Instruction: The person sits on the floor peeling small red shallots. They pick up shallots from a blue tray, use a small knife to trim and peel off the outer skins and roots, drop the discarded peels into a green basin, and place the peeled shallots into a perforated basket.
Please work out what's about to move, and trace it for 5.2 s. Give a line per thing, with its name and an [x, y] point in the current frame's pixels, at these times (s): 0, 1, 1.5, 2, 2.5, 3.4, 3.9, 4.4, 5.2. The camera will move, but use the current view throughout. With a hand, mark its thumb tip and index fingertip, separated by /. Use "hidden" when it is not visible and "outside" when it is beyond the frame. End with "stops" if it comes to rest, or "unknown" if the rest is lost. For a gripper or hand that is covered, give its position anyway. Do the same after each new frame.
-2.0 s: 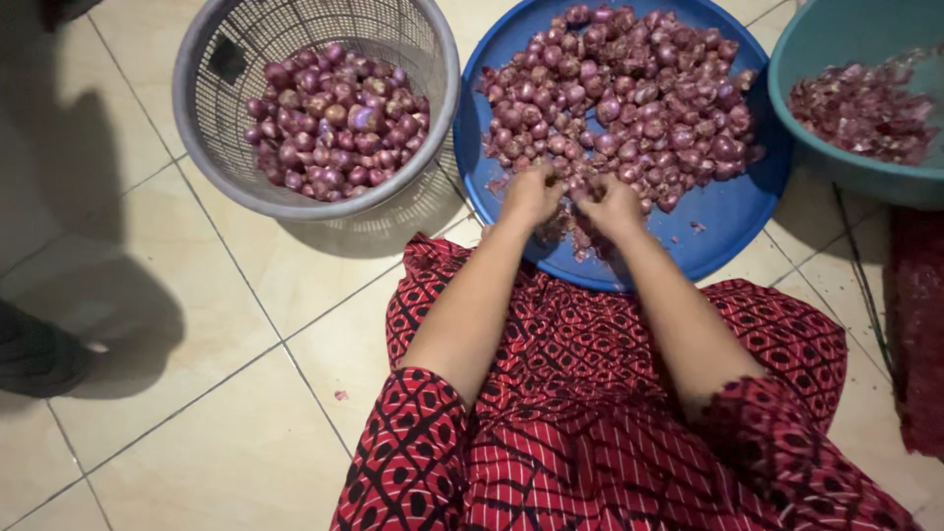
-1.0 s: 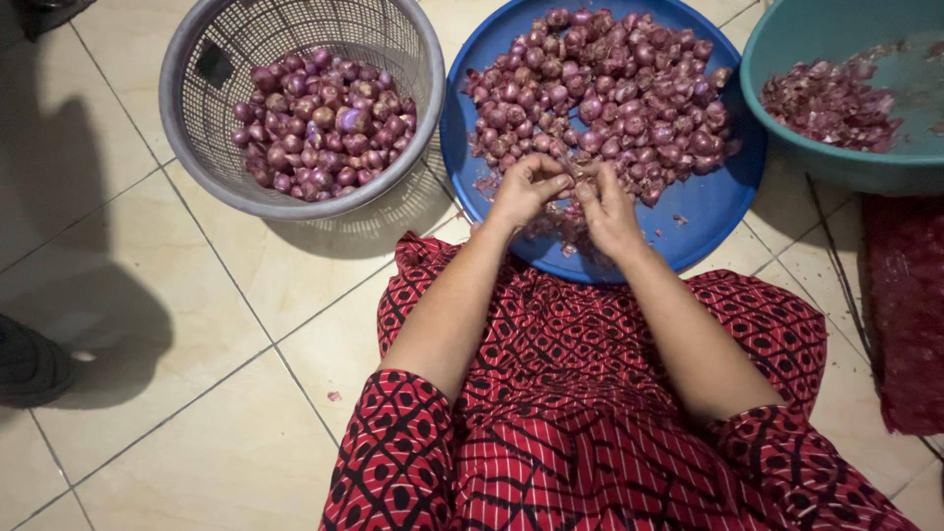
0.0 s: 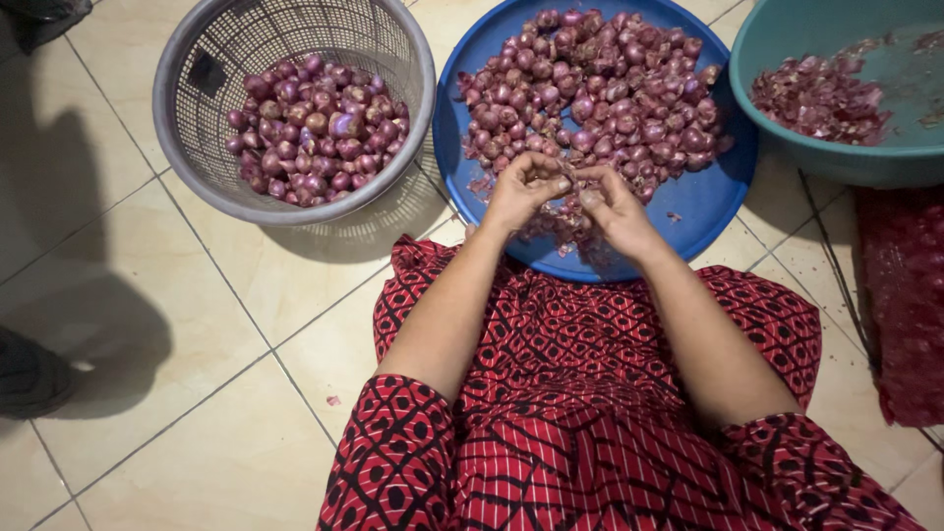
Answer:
small paring knife: [578, 180] [579, 183] [582, 182] [583, 178] [584, 180] [578, 202] [596, 184] [601, 182] [569, 184]
small red shallot: hidden hidden hidden hidden hidden [529, 179] [562, 195] [566, 190] [559, 184]
left hand: [561, 184]/[556, 168] [559, 185]/[559, 167] [560, 184]/[557, 170] [557, 179]/[561, 162] [557, 179]/[560, 166] [547, 176]/[539, 178] [571, 204]/[568, 188] [569, 199]/[570, 180] [564, 190]/[554, 176]
right hand: [581, 195]/[576, 178] [584, 190]/[577, 176] [587, 191]/[581, 170] [593, 193]/[585, 169] [591, 194]/[580, 174] [576, 214]/[586, 198] [577, 184]/[579, 183] [574, 195]/[578, 188] [576, 201]/[576, 181]

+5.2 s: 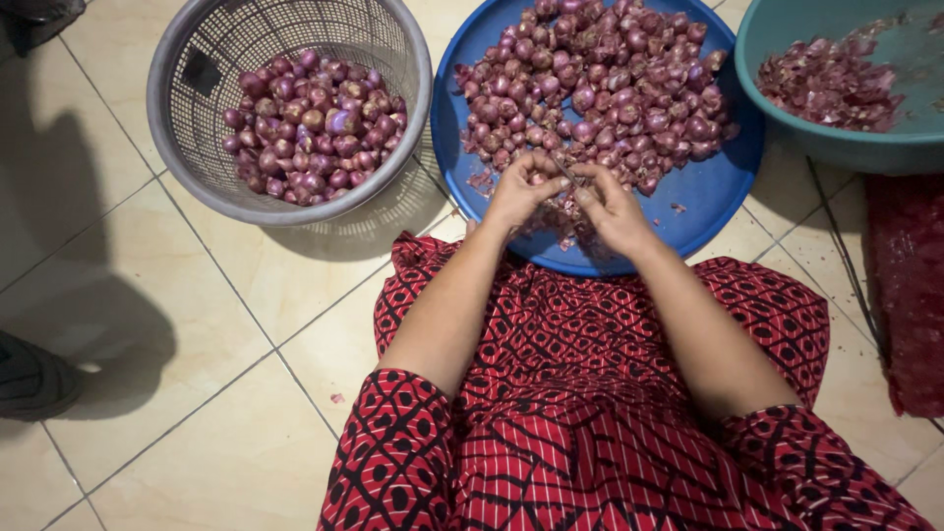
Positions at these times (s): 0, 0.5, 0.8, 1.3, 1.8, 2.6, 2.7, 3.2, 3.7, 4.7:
small paring knife: [571, 177] [577, 187] [623, 169] [568, 189] [596, 177] [587, 186] [587, 187] [606, 182] [602, 183] [586, 184]
small red shallot: hidden hidden hidden [518, 155] [573, 175] [578, 187] [579, 189] [582, 182] stops
left hand: [565, 183]/[555, 169] [576, 189]/[566, 180] [429, 115]/[414, 105] [538, 152]/[523, 141] [574, 177]/[574, 163] [579, 190]/[572, 178] [581, 193]/[573, 182] [581, 184]/[579, 167] [577, 182]/[574, 163] [578, 190]/[566, 166]
right hand: [578, 194]/[577, 173] [579, 189]/[579, 180] [617, 166]/[617, 162] [568, 203]/[575, 186] [585, 180]/[590, 163] [598, 197]/[593, 179] [596, 198]/[592, 183] [618, 188]/[605, 170] [610, 192]/[600, 175] [599, 199]/[597, 180]

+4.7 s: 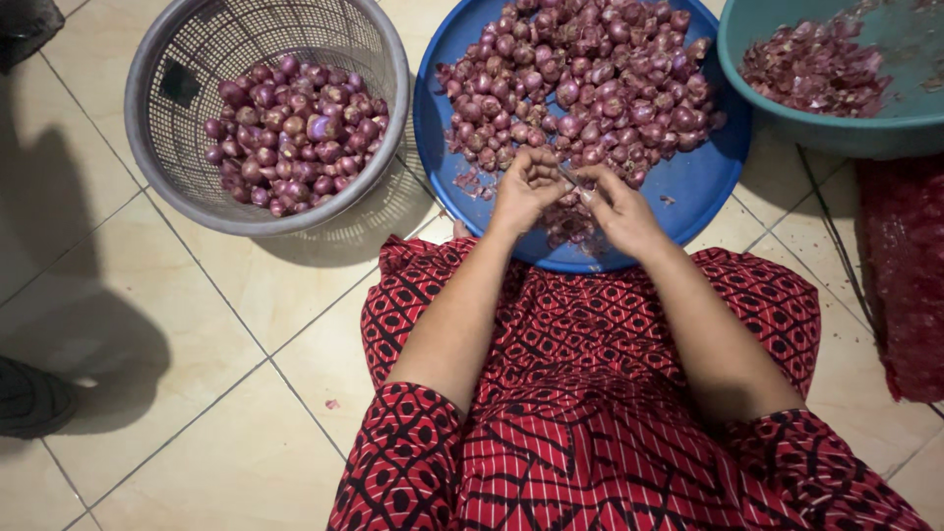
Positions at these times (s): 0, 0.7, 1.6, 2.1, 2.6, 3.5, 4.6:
small paring knife: [572, 180] [584, 184] [598, 159] [605, 156] [606, 155] [579, 178] [601, 160]
left hand: [565, 186]/[552, 162] [536, 157]/[531, 160] [564, 179]/[565, 160] [572, 183]/[562, 157] [578, 191]/[576, 173] [569, 180]/[569, 162] [584, 195]/[577, 172]
right hand: [586, 195]/[582, 176] [579, 203]/[583, 174] [579, 167]/[575, 162] [584, 167]/[588, 164] [587, 167]/[588, 167] [588, 188]/[587, 167] [606, 173]/[599, 169]

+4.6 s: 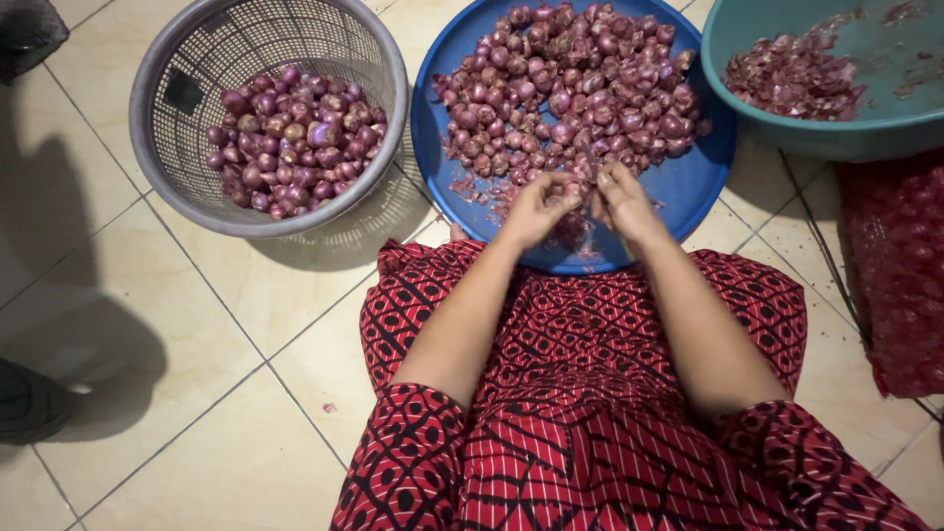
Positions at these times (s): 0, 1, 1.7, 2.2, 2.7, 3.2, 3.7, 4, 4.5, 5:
small paring knife: [593, 165] [585, 178] [587, 180] [582, 177] [586, 179] [580, 177] [567, 184] [583, 177] [600, 173] [550, 178]
large purple shallot: [569, 189] [557, 183] [555, 175] [557, 176] [561, 174] [561, 171] [554, 165] [559, 170] [556, 171] hidden
left hand: [577, 199]/[570, 177] [564, 197]/[560, 173] [563, 194]/[556, 155] [559, 188]/[549, 158] [557, 191]/[553, 153] [553, 183]/[554, 162] [552, 179]/[543, 164] [558, 184]/[548, 164] [556, 181]/[551, 157] [484, 144]/[447, 103]
right hand: [598, 178]/[591, 174] [586, 192]/[577, 174] [586, 194]/[575, 172] [589, 184]/[576, 168] [595, 182]/[582, 167] [590, 186]/[578, 170] [575, 196]/[572, 164] [587, 182]/[581, 159] [584, 172]/[589, 173] [550, 196]/[549, 168]

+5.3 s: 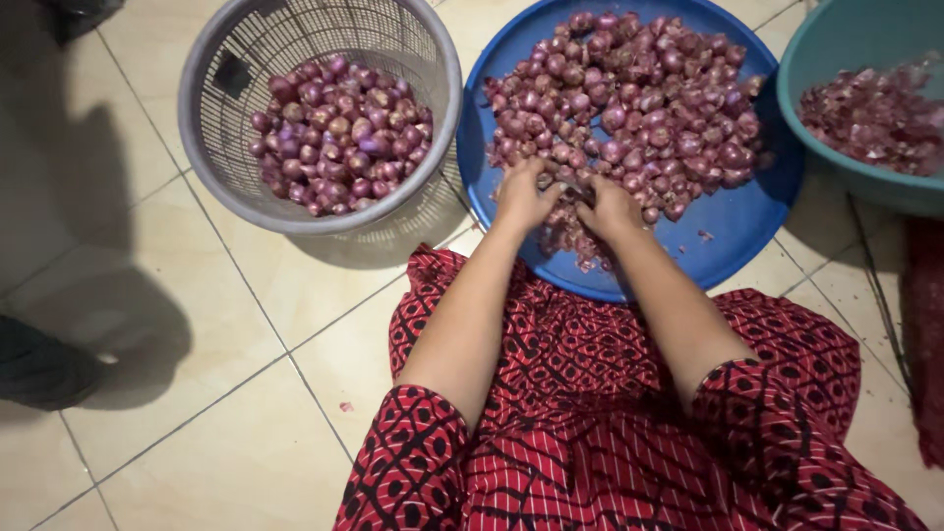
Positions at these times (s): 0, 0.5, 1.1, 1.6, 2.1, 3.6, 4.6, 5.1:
small paring knife: [577, 189] [594, 178] [594, 181] [594, 184] [605, 188] [613, 187] [605, 187] [604, 187]
small red shallot: [546, 180] [578, 180] [580, 175] [582, 182] stops
left hand: [562, 188]/[553, 169] [577, 186]/[577, 170] [581, 183]/[578, 165] [583, 188]/[577, 179] [593, 201]/[584, 176] [581, 185]/[576, 165] stops
right hand: [576, 210]/[585, 185] [580, 196]/[591, 179] [604, 198]/[602, 170] [602, 199]/[604, 186] [616, 205]/[611, 184] [621, 194]/[614, 171] [612, 206]/[606, 177] [611, 203]/[601, 178]

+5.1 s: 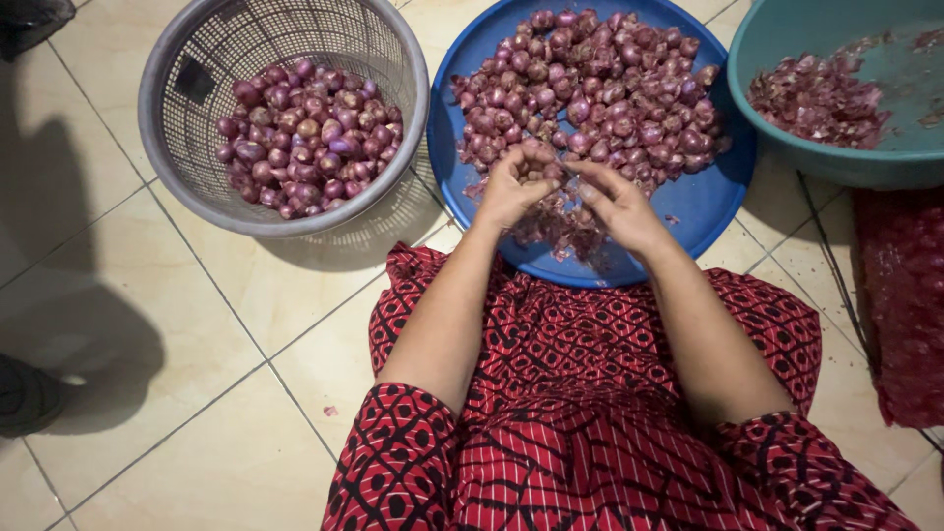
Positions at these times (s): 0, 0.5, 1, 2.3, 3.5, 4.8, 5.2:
small paring knife: [572, 176] [579, 175] [567, 178] [580, 167] [554, 167] [566, 170] [571, 166]
left hand: [553, 182]/[547, 159] [550, 173]/[550, 153] [527, 164]/[527, 163] [539, 174]/[546, 172] [543, 174]/[540, 168] [547, 182]/[540, 159] [547, 185]/[545, 159]
right hand: [580, 191]/[570, 168] [589, 187]/[581, 161] [563, 191]/[564, 165] [563, 167]/[560, 165] [563, 182]/[566, 168] [574, 183]/[565, 161] [580, 176]/[571, 157]

